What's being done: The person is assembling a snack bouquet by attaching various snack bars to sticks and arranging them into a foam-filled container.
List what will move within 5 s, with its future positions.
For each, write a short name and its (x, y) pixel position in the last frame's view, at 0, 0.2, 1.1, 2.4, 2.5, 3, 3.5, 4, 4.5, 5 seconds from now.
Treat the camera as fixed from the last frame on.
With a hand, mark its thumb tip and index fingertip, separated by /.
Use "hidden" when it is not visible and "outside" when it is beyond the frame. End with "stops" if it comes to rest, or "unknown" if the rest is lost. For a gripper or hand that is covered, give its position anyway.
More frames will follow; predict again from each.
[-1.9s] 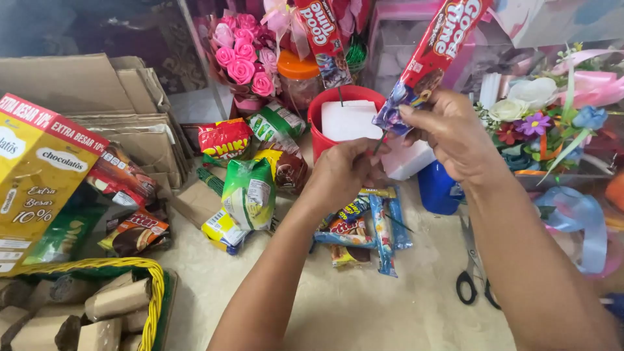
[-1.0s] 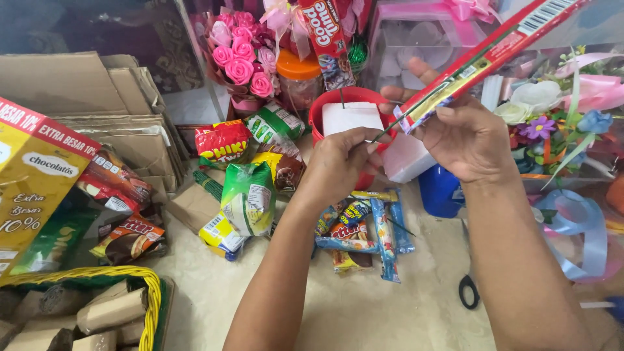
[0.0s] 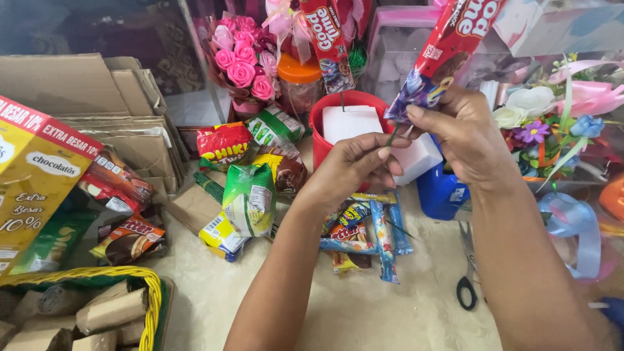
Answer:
red Good Time snack pack with green stick: (444, 51) (447, 33) (317, 148) (347, 113) (347, 113) (353, 106) (352, 102) (381, 115) (409, 142) (409, 142)
left hand: (389, 151)/(407, 144) (364, 137)/(369, 119) (382, 166)/(379, 99) (383, 144)/(379, 103) (384, 146)/(379, 102) (406, 156)/(394, 110) (403, 152)/(392, 107) (408, 174)/(399, 129) (421, 198)/(415, 164) (421, 201)/(417, 164)
right hand: (409, 111)/(407, 111) (411, 82)/(409, 79) (404, 154)/(403, 140) (424, 183)/(425, 133) (425, 184)/(421, 138) (425, 183)/(413, 162) (416, 183)/(402, 168) (483, 165)/(478, 164) (464, 172)/(464, 181) (464, 167)/(464, 179)

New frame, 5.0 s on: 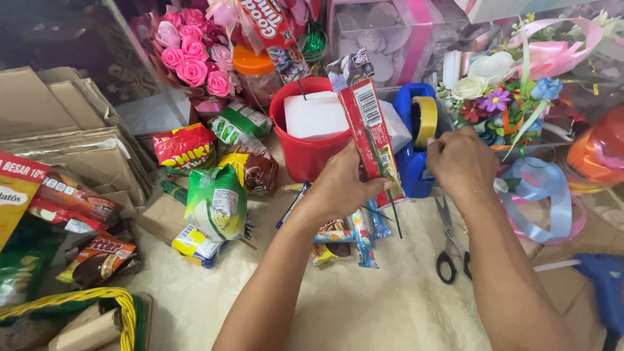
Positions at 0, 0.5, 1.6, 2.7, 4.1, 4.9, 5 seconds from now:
red Good Time snack pack with green stick: (369, 127) (389, 140) (345, 321) (354, 304) stops
left hand: (389, 186)/(382, 148) (411, 197)/(411, 173) (355, 318)/(359, 311) (373, 331)/(391, 327) (420, 188)/(424, 174) (421, 171)/(432, 158) (422, 167)/(431, 157)
right hand: (433, 144)/(436, 155) (461, 170)/(466, 149) (498, 330)/(482, 302) (430, 137)/(454, 148) (439, 160)/(434, 168) (433, 165)/(435, 177) (433, 164)/(434, 178)

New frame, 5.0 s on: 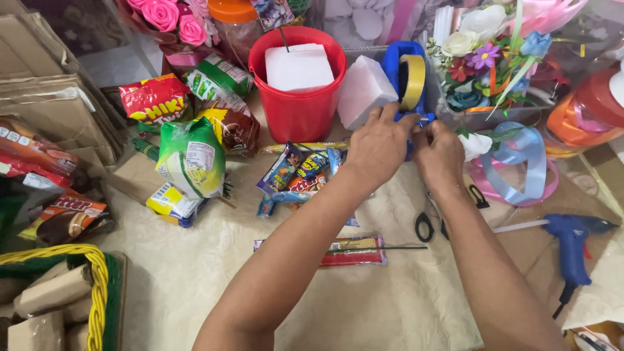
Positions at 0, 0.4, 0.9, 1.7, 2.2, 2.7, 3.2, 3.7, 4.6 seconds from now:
red Good Time snack pack with green stick: (336, 252) (336, 252) (336, 252) (336, 252) (336, 252) (336, 252) (340, 260) (330, 256) (325, 259)
left hand: (405, 129)/(415, 119) (408, 126)/(416, 119) (407, 142)/(415, 116) (320, 242)/(323, 229) (337, 240)/(342, 235) (344, 248)/(346, 249) (335, 246)/(348, 247) (321, 258)/(328, 243) (332, 277)/(329, 246)
right hand: (416, 127)/(416, 142) (418, 127)/(420, 138) (414, 147)/(416, 153) (351, 218)/(332, 248) (375, 204)/(350, 246) (361, 247)/(357, 238) (358, 249)/(361, 251) (372, 250)/(374, 255) (355, 256)/(353, 258)

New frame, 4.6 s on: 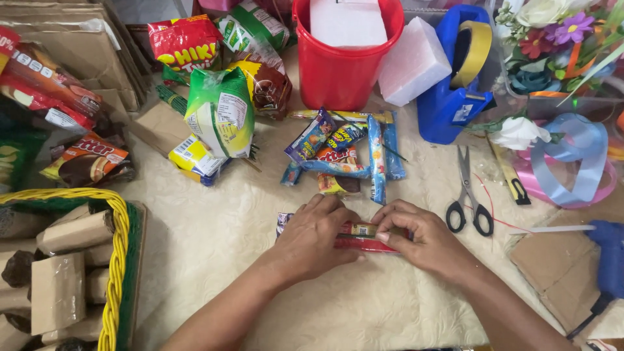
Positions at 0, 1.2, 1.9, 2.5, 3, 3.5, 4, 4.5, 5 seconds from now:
red Good Time snack pack with green stick: (351, 235) (354, 234) (353, 231) (353, 158) (373, 102) outside (485, 66) (401, 142) (407, 148)
left hand: (355, 254)/(354, 222) (365, 244)/(353, 224) (353, 243)/(348, 222) (356, 200)/(339, 166) (397, 145)/(387, 127) outside (356, 13)/(371, 67) (435, 84)/(446, 81) (440, 104)/(440, 119)
right hand: (380, 236)/(378, 238) (377, 231)/(377, 208) (363, 262)/(365, 215) (391, 208)/(376, 198) (380, 169)/(373, 166) outside (417, 11)/outside (477, 112)/(456, 98) (481, 82)/(480, 84)

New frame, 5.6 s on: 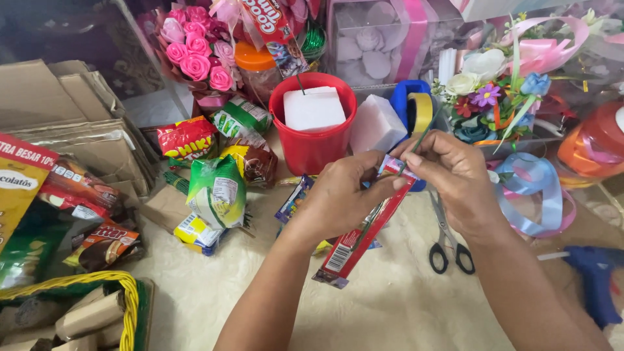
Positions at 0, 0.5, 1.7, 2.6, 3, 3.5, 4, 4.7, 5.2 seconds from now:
red Good Time snack pack with green stick: (366, 224) (360, 221) (357, 222) (358, 222) (358, 221) (358, 220) (357, 220) (352, 213) (347, 222)
left hand: (401, 180)/(380, 189) (394, 178)/(381, 190) (387, 181)/(386, 168) (390, 183)/(387, 168) (386, 182)/(384, 167) (388, 181)/(384, 169) (387, 182)/(384, 168) (380, 174)/(361, 185) (378, 184)/(381, 180)
right hand: (407, 156)/(408, 166) (444, 142)/(435, 145) (436, 137)/(430, 142) (425, 165)/(424, 177) (425, 165)/(420, 180) (425, 165)/(421, 182) (425, 166)/(422, 182) (425, 195)/(430, 213) (404, 185)/(428, 193)

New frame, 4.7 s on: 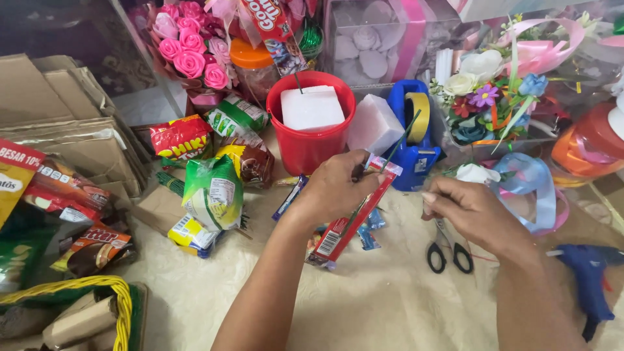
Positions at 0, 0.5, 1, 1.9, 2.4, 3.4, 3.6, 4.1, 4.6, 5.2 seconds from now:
red Good Time snack pack with green stick: (353, 214) (347, 223) (345, 225) (355, 229) (392, 190) (386, 184) (364, 218) (377, 218) (394, 245) (393, 247)
left hand: (380, 175)/(361, 185) (379, 185)/(381, 181) (384, 186)/(382, 184) (396, 170)/(385, 180) (396, 165)/(386, 171) (385, 151)/(385, 157) (391, 159)/(397, 152) (397, 157)/(405, 159) (297, 122)/(282, 106) (344, 136)/(328, 133)
right hand: (425, 196)/(429, 213) (404, 186)/(428, 193) (406, 180)/(426, 187) (406, 177)/(419, 183) (410, 173)/(423, 177) (399, 162)/(397, 166) (402, 168)/(403, 182) (406, 169)/(410, 189) (400, 182)/(417, 197) (399, 180)/(420, 195)

